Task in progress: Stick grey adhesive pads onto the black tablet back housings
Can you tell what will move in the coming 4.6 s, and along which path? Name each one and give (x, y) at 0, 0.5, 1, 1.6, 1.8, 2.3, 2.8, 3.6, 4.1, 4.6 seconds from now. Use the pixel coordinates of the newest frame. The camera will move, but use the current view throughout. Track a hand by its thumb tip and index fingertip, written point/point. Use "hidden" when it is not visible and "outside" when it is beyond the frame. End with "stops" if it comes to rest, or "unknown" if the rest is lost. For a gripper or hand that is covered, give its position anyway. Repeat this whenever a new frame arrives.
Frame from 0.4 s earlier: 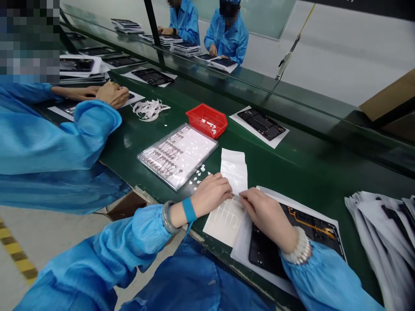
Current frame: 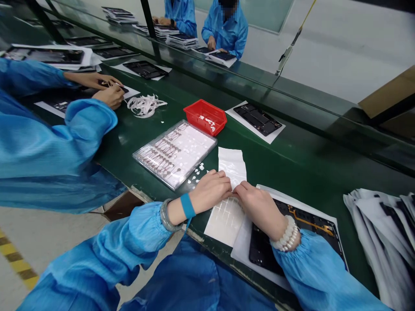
small grey adhesive pad: hidden (274, 214) (264, 226) (261, 225) (261, 225) (264, 226) hidden hidden (264, 224) (264, 224)
left hand: (233, 193)/(225, 193) (245, 213)/(248, 206) (259, 236)/(257, 234) (258, 232)/(255, 230) (257, 234)/(257, 228) (255, 236)/(262, 225) (258, 238)/(263, 227) (261, 244)/(270, 227) (183, 171)/(181, 170) (176, 169)/(173, 174)
right hand: (236, 193)/(238, 197) (277, 213)/(277, 220) (272, 224)/(270, 232) (269, 223)/(267, 231) (269, 223)/(266, 231) (281, 224)/(276, 227) (285, 227)/(281, 231) (283, 231)/(280, 232) unknown

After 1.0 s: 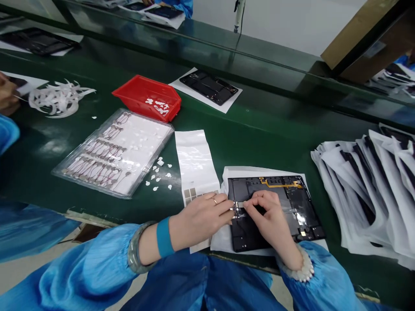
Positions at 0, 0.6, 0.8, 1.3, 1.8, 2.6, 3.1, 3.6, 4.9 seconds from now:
left hand: (233, 219)/(231, 217) (231, 216)/(230, 214) (232, 217)/(232, 210) (231, 219)/(237, 206) (233, 220)/(238, 207) (237, 225)/(245, 206) (126, 176)/(126, 175) (107, 178)/(111, 184) (120, 172)/(132, 168)
right hand: (246, 202)/(246, 209) (243, 201)/(243, 210) (243, 201)/(243, 210) (254, 200)/(251, 203) (259, 201)/(256, 204) (258, 205)/(256, 205) unknown

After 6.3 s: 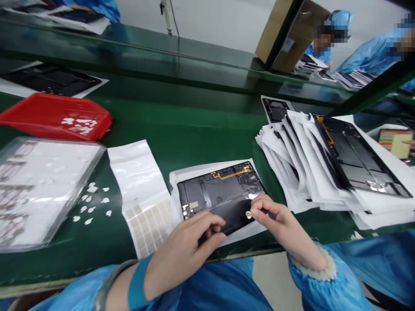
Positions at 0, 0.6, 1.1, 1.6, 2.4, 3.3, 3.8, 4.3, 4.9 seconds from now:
black tablet back housing on white liner: (224, 199) (224, 199) (224, 199) (224, 205) (204, 76) (109, 101) stops
black tablet back housing on white liner: (278, 110) (278, 110) (278, 110) (278, 110) hidden hidden hidden (221, 185) (221, 185)
small grey adhesive pad: (194, 205) (194, 205) (194, 205) (194, 204) (187, 84) hidden hidden hidden hidden
small round wired component: (248, 214) (262, 210) hidden hidden hidden hidden hidden hidden hidden
left hand: (221, 232)/(223, 228) (204, 218)/(207, 218) unknown
right hand: (251, 208)/(254, 218) (262, 206)/(264, 214) (252, 211)/(258, 214) (260, 182)/(263, 184) (249, 87)/(252, 85) unknown

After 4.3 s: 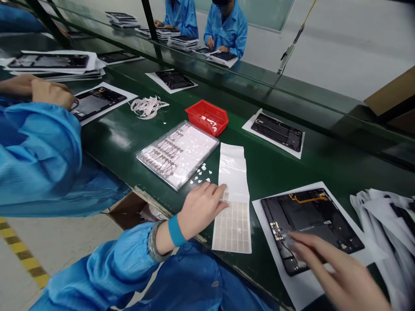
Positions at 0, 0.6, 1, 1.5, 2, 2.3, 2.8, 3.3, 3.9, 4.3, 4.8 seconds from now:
small grey adhesive pad: hidden hidden hidden hidden (292, 224) (278, 222) (277, 223) (276, 223) (281, 222) hidden hidden
left hand: (226, 204)/(224, 188) (230, 193)/(230, 196) (232, 193)/(230, 195) (233, 191)/(230, 195) (263, 222)/(264, 220) (268, 225)/(271, 226) (267, 225)/(270, 225) (267, 225)/(271, 226) (267, 226)/(279, 223) (274, 237)/(277, 226) (276, 236)/(276, 225)
right hand: (283, 244)/(276, 235) (238, 195)/(237, 194) (239, 194)/(238, 195) (242, 197)/(237, 197) (295, 218)/(296, 228) (284, 218)/(282, 225) (283, 220)/(281, 227) (283, 219)/(281, 227) (293, 217)/(289, 219) (301, 212)/(295, 212) (298, 214)/(293, 214)

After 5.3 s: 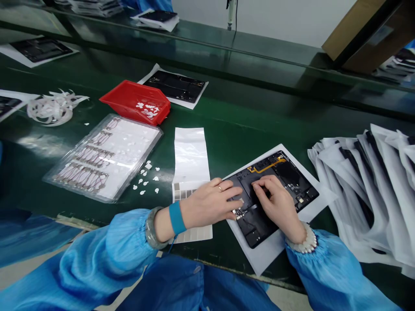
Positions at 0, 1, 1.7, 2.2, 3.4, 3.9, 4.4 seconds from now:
small round wired component: hidden hidden hidden hidden (108, 176) (155, 179) (212, 195)
left hand: (237, 217)/(240, 202) (172, 206)/(172, 203) (92, 174)/(96, 178) (88, 177)/(93, 179) (101, 191)/(108, 181) (117, 174)/(131, 172) (208, 191)/(203, 206)
right hand: (257, 186)/(254, 188) (257, 192)/(258, 188) (210, 198)/(214, 189) (140, 204)/(150, 205) (119, 184)/(125, 197) (158, 183)/(160, 188) (217, 200)/(212, 198)

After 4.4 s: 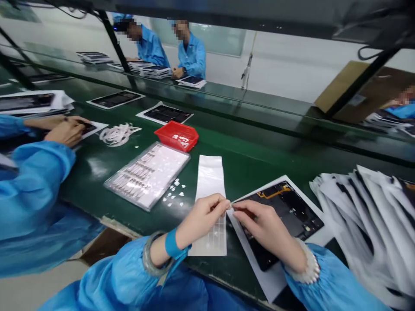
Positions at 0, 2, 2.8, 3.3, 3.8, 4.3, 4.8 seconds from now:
black tablet back housing on white liner: (278, 222) hidden (240, 133) stops
black tablet back housing on white liner: hidden outside outside outside (362, 193) (280, 237) (277, 228)
left hand: (228, 203)/(223, 216) (253, 255)/(256, 249) (243, 255)/(258, 251) (258, 268)/(269, 261) outside/(287, 238) (240, 204)/(252, 213) (197, 203)/(196, 193)

